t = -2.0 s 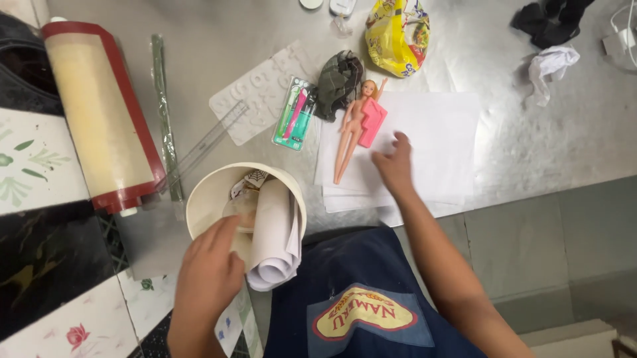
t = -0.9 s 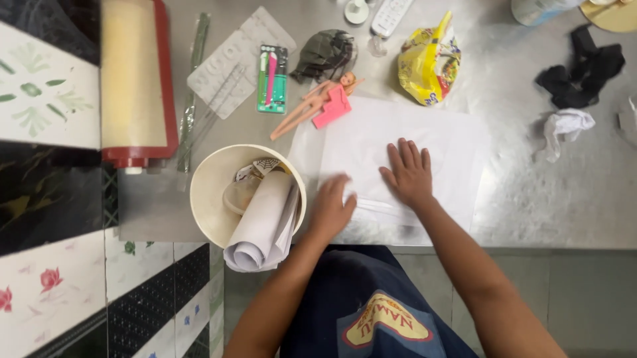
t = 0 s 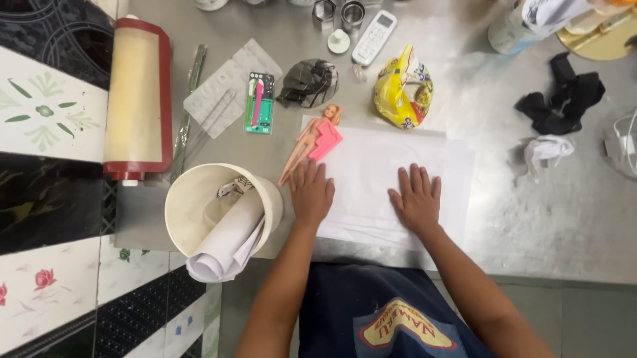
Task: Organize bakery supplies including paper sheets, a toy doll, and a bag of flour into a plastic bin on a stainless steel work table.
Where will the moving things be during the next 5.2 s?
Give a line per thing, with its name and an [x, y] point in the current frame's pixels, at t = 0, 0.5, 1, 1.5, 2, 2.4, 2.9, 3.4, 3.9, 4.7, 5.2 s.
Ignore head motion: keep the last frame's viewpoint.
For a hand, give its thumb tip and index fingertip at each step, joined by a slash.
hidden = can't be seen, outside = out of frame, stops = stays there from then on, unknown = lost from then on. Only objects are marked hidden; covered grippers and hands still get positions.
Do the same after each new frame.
stack of white paper sheets: [380, 187] [394, 182] [395, 194] [395, 195] [396, 204] [395, 217] [391, 239] [387, 241] [385, 253] [424, 287] [612, 311]
translucent paper sheet: [373, 171] [383, 168] [389, 180] [400, 180] [408, 188] [408, 191] [403, 206] [398, 210] [398, 208] [534, 201] [534, 201]
left hand: [329, 178]/[317, 163] [299, 157]/[279, 147] [343, 200]/[314, 178] [335, 193]/[314, 182] [334, 206]/[318, 203] [332, 227]/[317, 226] [320, 249]/[311, 248] [321, 272]/[320, 274] [323, 287]/[320, 286] [372, 290]/[372, 284] [518, 304]/[470, 300]
right hand: [392, 191]/[404, 168] [405, 195]/[414, 173] [458, 201]/[489, 191] [460, 199]/[472, 195] [462, 201]/[470, 204] [460, 215]/[465, 207] [457, 236]/[462, 234] [461, 278]/[450, 279] [460, 283]/[449, 288] [482, 310]/[478, 316] outside

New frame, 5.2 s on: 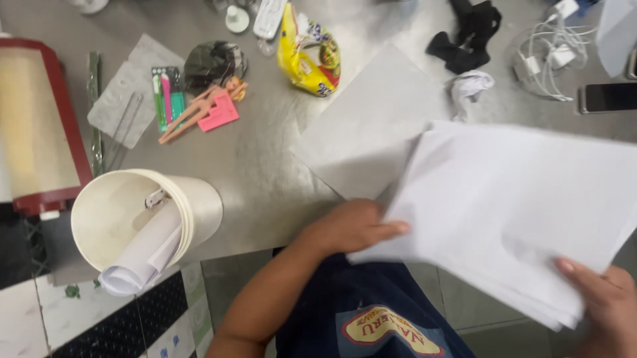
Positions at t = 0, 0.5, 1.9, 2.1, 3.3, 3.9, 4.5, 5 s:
stack of white paper sheets: [508, 214] [377, 158] [340, 166] [338, 167] [327, 185] [321, 185] [308, 185] [312, 183]
left hand: [403, 230]/[373, 239] [299, 203]/[294, 183] [287, 200]/[281, 184] [285, 198]/[279, 181] [269, 188]/[273, 188] [261, 201]/[260, 197] [275, 201]/[258, 185] [291, 197]/[268, 179]
right hand: [555, 262]/[552, 266] [413, 194]/[411, 187] [385, 207]/[389, 197] [386, 206]/[393, 192] [373, 168]/[379, 171] [379, 174]/[386, 173] [334, 192]/[340, 170] [346, 185]/[338, 167]

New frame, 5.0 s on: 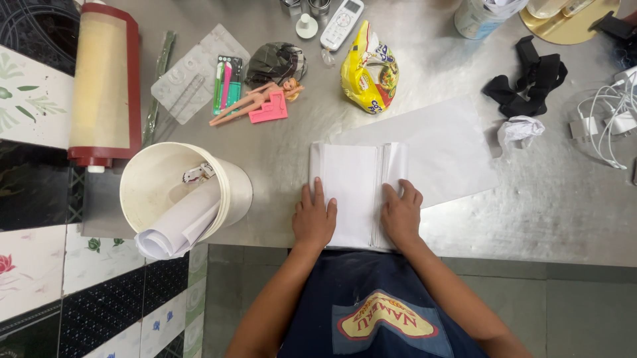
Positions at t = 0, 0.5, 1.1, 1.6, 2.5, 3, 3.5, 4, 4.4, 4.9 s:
stack of white paper sheets: [356, 195] [362, 197] [355, 199] [355, 200] [358, 203] [361, 203] [370, 203] [354, 204] [191, 261] [120, 202]
left hand: [334, 203]/[315, 181] [325, 200]/[317, 181] [341, 199]/[320, 180] [347, 199]/[328, 171] [342, 183]/[346, 176] [364, 193]/[340, 178] [377, 209]/[357, 174] [349, 241]/[325, 190] [156, 263]/[89, 240] [104, 218]/[80, 195]
right hand: [388, 205]/[386, 185] [389, 198]/[417, 171] [373, 202]/[387, 174] [352, 200]/[370, 169] [355, 203]/[368, 170] [384, 193]/[385, 174] [379, 194]/[383, 173] [328, 237]/[343, 187] [184, 255]/[149, 203] [128, 217]/[115, 187]

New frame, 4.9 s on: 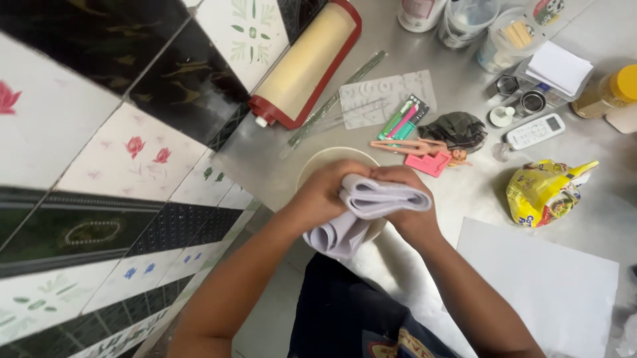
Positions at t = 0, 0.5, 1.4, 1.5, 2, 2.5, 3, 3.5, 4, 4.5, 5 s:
stack of white paper sheets: [384, 197] [382, 189] [364, 167] [354, 162] [333, 167] [324, 180] [335, 161] [343, 156] [354, 128] [348, 132] [348, 132]
translucent paper sheet: [538, 293] [538, 293] [538, 293] [538, 293] [538, 293] [538, 293] [538, 293] [538, 293] [538, 293] [538, 293] [532, 279]
white plastic bucket: [336, 189] [336, 189] [336, 189] [336, 189] [350, 182] [344, 176] [338, 148] [338, 140] [339, 121] [344, 122] [344, 122]
narrow roll of white paper: [333, 237] [333, 237] [333, 237] [333, 237] [342, 220] [372, 202] [374, 136] [376, 125] [367, 79] stops
left hand: [366, 201]/[368, 174] [367, 210]/[385, 165] [354, 186]/[358, 163] [348, 171]/[350, 155] [294, 155]/[313, 141] [284, 176]/[294, 167] [311, 190]/[315, 178] [307, 167]/[323, 162] [307, 158]/[313, 159] [311, 157]/[313, 155] [424, 274]/[423, 263]
right hand: [370, 208]/[379, 179] [390, 216]/[407, 181] [369, 195]/[388, 153] [358, 192]/[373, 150] [382, 186]/[396, 162] [388, 134]/[379, 132] [399, 108]/[382, 113] [407, 221]/[397, 225] [469, 266]/[462, 264] [517, 327]/[513, 322] [532, 305]/[583, 319]

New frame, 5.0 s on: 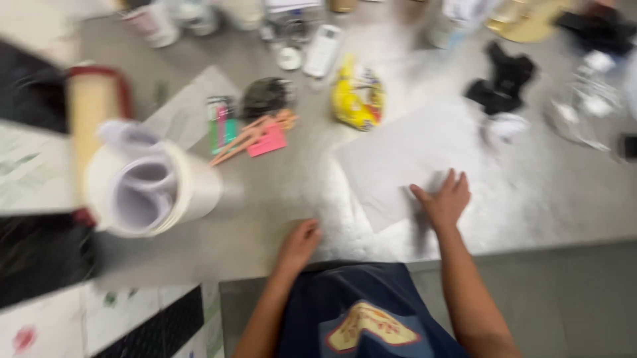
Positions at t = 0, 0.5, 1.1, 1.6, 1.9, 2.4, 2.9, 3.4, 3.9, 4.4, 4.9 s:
stack of white paper sheets: [141, 193] [141, 193] [141, 193] [141, 193] [147, 151] [115, 149] [158, 158] [167, 162] [142, 165] [166, 172] [169, 182]
translucent paper sheet: [410, 164] [333, 219] [312, 228] [191, 131] stops
white plastic bucket: [154, 185] [154, 185] [154, 185] [154, 185] [154, 185] [108, 157] [138, 166] [172, 169] [170, 167] [167, 166] [174, 159]
narrow roll of white paper: [129, 139] [129, 139] [129, 139] [129, 139] [129, 139] [66, 116] [113, 122] [130, 130] [127, 136] [121, 134] [128, 134]
left hand: [318, 232]/[316, 222] [351, 252]/[323, 208] [301, 214]/[296, 201] [88, 233]/[74, 220] [140, 190]/[82, 157] [109, 184]/[44, 154] [141, 191]/[100, 153] [118, 190]/[109, 168] [117, 193]/[116, 168] [117, 187]/[111, 166] [136, 190]/[130, 163]
right hand: [416, 188]/[453, 170] [353, 236]/[347, 232] [297, 206]/[300, 203] [159, 152]/[164, 128] [118, 165]/[128, 145] [76, 160]/[80, 153] [132, 162]/[140, 156] [139, 165]/[146, 157] [112, 153]/[100, 148] [146, 164]/[138, 159] [142, 198]/[135, 189]

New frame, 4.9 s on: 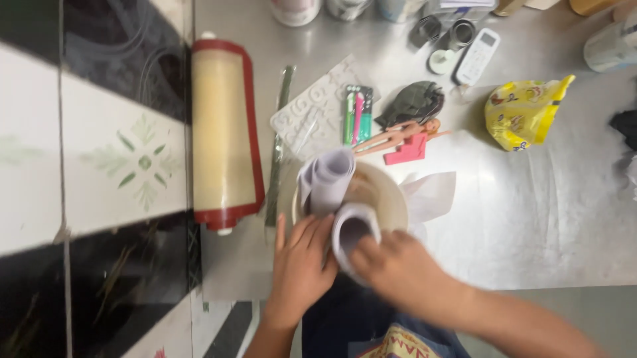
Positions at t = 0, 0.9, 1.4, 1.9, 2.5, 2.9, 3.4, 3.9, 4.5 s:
stack of white paper sheets: [356, 237] [391, 293] [414, 288] [379, 245] [384, 227] [392, 226] [399, 220] [387, 222] [398, 217]
white plastic bucket: [350, 204] [364, 243] [358, 245] [347, 226] [344, 214] [344, 214] [344, 214] [359, 216] [357, 216]
narrow roll of white paper: [326, 179] [357, 201] [301, 216] [301, 216] [301, 216] [333, 243] [369, 268] [358, 259] [383, 278]
left hand: [335, 251]/[330, 217] [361, 238]/[371, 223] [348, 256]/[349, 252] [352, 283]/[344, 284] [278, 237]/[252, 203] [341, 247]/[335, 216] [360, 272]/[362, 257] [306, 222]/[310, 201] [373, 246]/[379, 199]
right hand: [372, 273]/[367, 263] [452, 352]/[451, 331] [476, 328]/[448, 294] [408, 262]/[398, 249] [397, 237]/[399, 225] [391, 237]/[399, 219] [413, 234]/[425, 201] [411, 239]/[413, 219] [454, 159]/[455, 147]

